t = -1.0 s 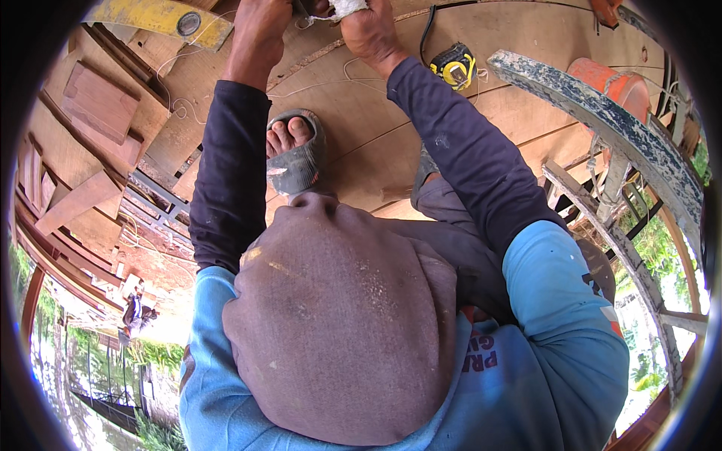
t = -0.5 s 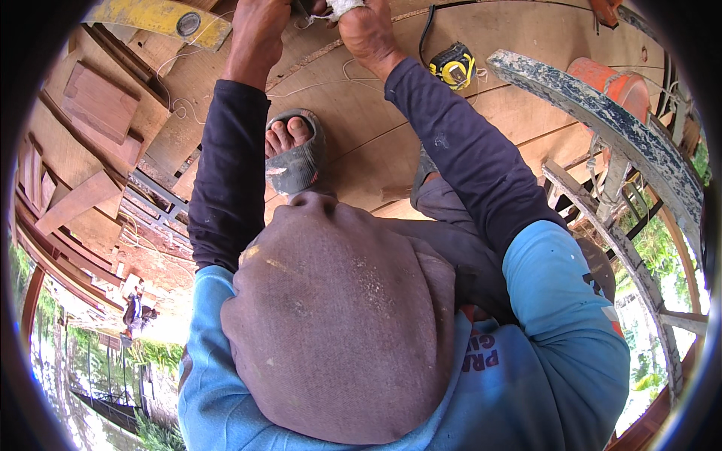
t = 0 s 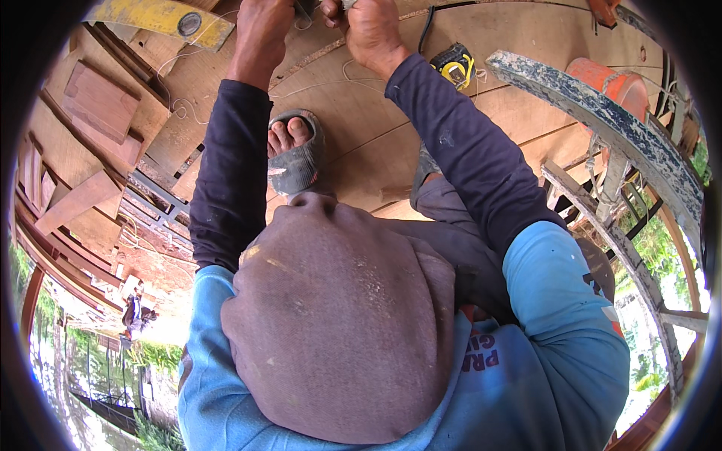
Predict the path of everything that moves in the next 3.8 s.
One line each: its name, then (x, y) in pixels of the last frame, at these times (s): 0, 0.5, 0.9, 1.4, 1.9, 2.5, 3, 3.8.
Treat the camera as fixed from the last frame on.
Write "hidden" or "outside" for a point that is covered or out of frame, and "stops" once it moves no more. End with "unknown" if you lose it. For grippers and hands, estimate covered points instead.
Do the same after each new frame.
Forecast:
white spool of string line: (349, 3) (348, 4) (339, 6) (344, 6) hidden hidden (344, 1) outside

